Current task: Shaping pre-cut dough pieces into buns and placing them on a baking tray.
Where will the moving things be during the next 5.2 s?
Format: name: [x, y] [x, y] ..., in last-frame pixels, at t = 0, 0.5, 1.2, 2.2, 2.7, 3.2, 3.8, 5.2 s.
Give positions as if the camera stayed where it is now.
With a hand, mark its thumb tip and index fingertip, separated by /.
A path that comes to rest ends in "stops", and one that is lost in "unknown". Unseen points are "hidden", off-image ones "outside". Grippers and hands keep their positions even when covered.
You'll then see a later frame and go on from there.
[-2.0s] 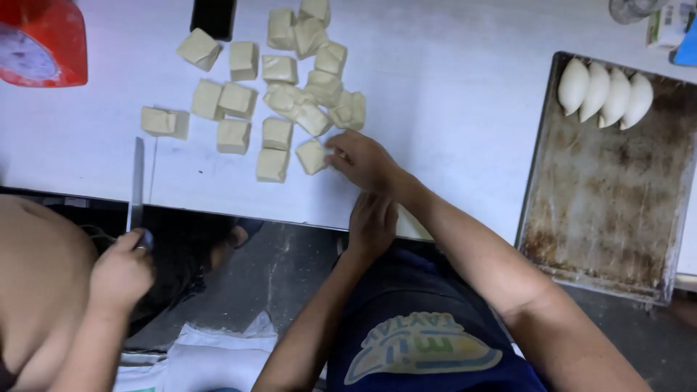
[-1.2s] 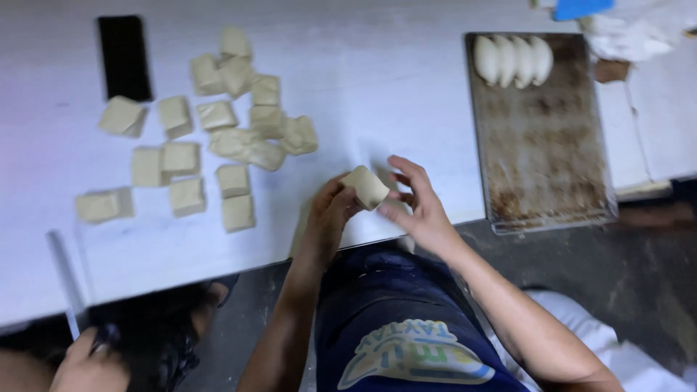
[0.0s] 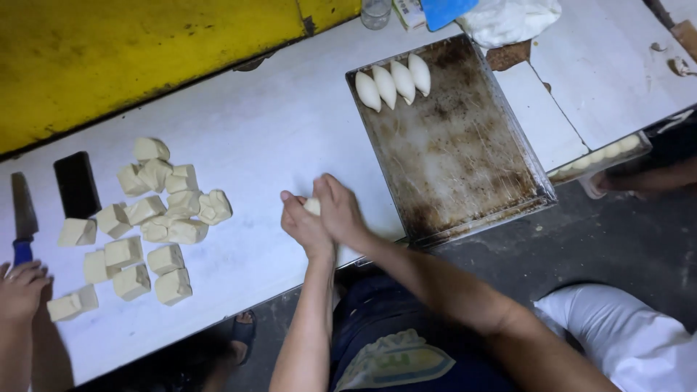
pale dough piece: [313, 207] [304, 226] [296, 213] [308, 213] [305, 217] [303, 222] [297, 220] hidden
left hand: [285, 192]/[309, 208] [284, 228]/[291, 236] [311, 239]/[290, 215] [292, 197]/[290, 181] [286, 214]/[283, 202] [295, 220]/[297, 210] [296, 224]/[297, 213] [310, 222]/[305, 200]
right hand: [322, 179]/[316, 198] [317, 239]/[314, 235] [310, 222]/[304, 216] [307, 202]/[304, 180] [282, 187]/[296, 192] [284, 173]/[296, 196] [289, 176]/[298, 203] [308, 191]/[310, 194]

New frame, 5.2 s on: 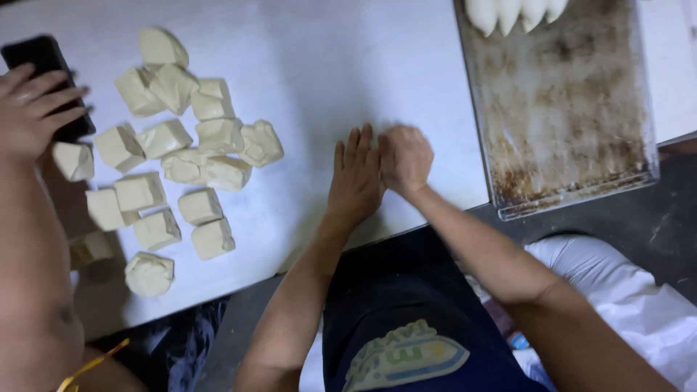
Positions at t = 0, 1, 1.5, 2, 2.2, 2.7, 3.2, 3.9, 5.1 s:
pale dough piece: hidden [391, 181] [390, 182] [404, 197] [410, 203] hidden hidden [407, 179] outside
left hand: [383, 177]/[378, 148] [398, 190]/[387, 160] [398, 189]/[387, 157] [396, 208]/[390, 173] [403, 205]/[382, 175] [418, 157]/[405, 126] [411, 172]/[403, 155] [371, 176]/[358, 158] [373, 166]/[354, 153]
right hand: [384, 137]/[384, 141] [395, 141]/[389, 161] [389, 145]/[391, 159] [391, 185]/[388, 171] [432, 171]/[408, 152] [417, 162]/[394, 129] [412, 191]/[397, 150] [420, 198]/[395, 171] [437, 111]/[434, 93]

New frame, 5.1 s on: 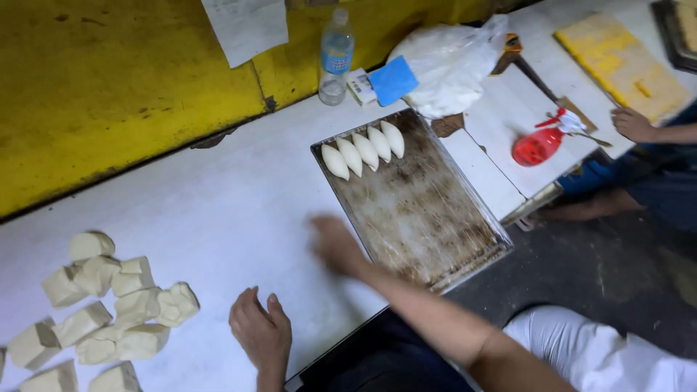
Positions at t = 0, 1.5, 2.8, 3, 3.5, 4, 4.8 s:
pale dough piece: [114, 381] hidden [221, 382] [249, 372] [368, 311] [307, 332] [316, 343]
left hand: [271, 300]/[254, 293] [310, 347]/[293, 338] outside/[209, 369] [228, 377]/[243, 353] [362, 320]/[344, 303] [254, 325]/[281, 333] [264, 352]/[296, 349]
right hand: [321, 240]/[314, 229] [329, 322]/[320, 309] [235, 385]/[223, 355] [268, 381]/[253, 371] [378, 320]/[367, 302] [319, 354]/[308, 323] [324, 352]/[317, 338]

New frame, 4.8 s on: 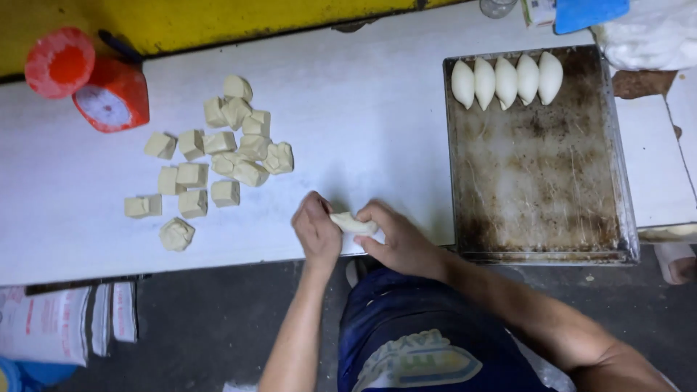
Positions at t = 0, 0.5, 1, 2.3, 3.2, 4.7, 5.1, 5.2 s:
pale dough piece: [354, 223] [341, 192] [336, 187] [334, 204] hidden [351, 201] hidden hidden
left hand: [310, 202]/[336, 218] [337, 217]/[314, 194] [344, 219]/[333, 190] [333, 202]/[324, 180] [337, 204]/[331, 189] [353, 205]/[345, 184] [356, 197]/[342, 169] [358, 201]/[344, 174]
right hand: [358, 236]/[357, 222] [378, 196]/[380, 180] [353, 207]/[348, 198] [330, 167]/[341, 178] [326, 169]/[344, 180] [332, 165]/[348, 186] [341, 161]/[356, 173] [334, 165]/[351, 178]

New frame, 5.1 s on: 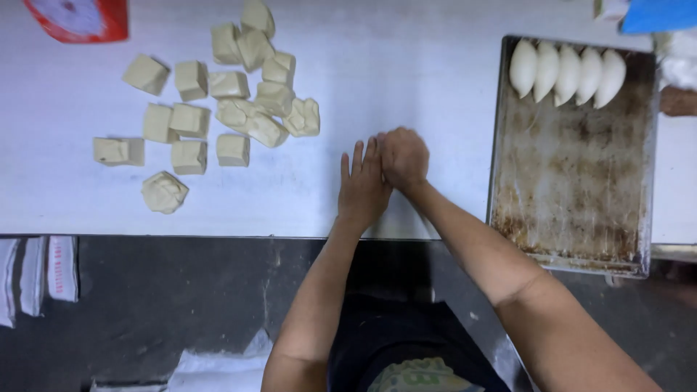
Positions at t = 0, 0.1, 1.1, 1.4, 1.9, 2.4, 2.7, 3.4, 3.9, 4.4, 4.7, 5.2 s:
pale dough piece: hidden hidden hidden [391, 184] [401, 200] [445, 186] [474, 177] [553, 153] [653, 77] [544, 85] stops
metal baking tray: [573, 155] [573, 155] [573, 155] [573, 155] [573, 155] [573, 155] [573, 155] [573, 155] [573, 155] [565, 165] [521, 165] [497, 169]
left hand: [392, 178]/[381, 144] [394, 183]/[383, 150] [391, 186]/[388, 152] [394, 190]/[392, 158] [404, 207]/[392, 179] [423, 160]/[415, 153] [414, 144]/[411, 150] [381, 174]/[378, 164] [400, 170]/[392, 155] [382, 184]/[378, 169] [434, 216]/[422, 212] [372, 217]/[351, 202]
right hand: [379, 135]/[390, 150] [375, 138]/[386, 156] [389, 148]/[399, 159] [391, 152]/[396, 170] [413, 183]/[403, 164] [417, 164]/[411, 137] [430, 145]/[414, 133] [531, 176]/[543, 146] [637, 70]/[639, 72] [668, 161]/[655, 174] [608, 163]/[603, 170] [577, 166]/[590, 158]

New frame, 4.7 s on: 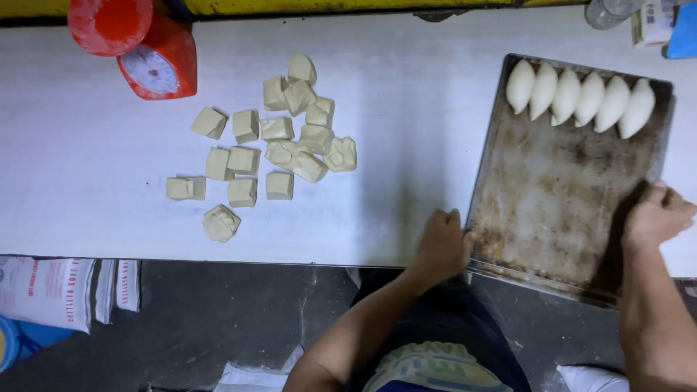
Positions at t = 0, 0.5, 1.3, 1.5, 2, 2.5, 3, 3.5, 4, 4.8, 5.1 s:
pale dough piece: [280, 185] [280, 185] [324, 217] [326, 217] [357, 220] [363, 215] [356, 206] [371, 202] [372, 189] [381, 197] [370, 199]
metal baking tray: [566, 182] [540, 186] [534, 181] stops
left hand: [473, 233]/[460, 229] [411, 234]/[390, 219] [283, 219]/[294, 200] [300, 206]/[318, 201] [322, 184]/[346, 205] [340, 193]/[362, 214] [336, 166]/[349, 201] [361, 216]/[349, 194] [369, 221]/[360, 189] [358, 176]/[363, 170] [367, 205]/[353, 182]
right hand: [667, 179]/[663, 185] [630, 183]/[645, 174] [316, 231]/[305, 208] [315, 236]/[325, 195] [340, 232]/[356, 210] [373, 237]/[384, 213] [364, 185]/[357, 205] [402, 214]/[403, 194] [376, 214]/[372, 200] [364, 188]/[370, 176] [352, 161]/[361, 171]

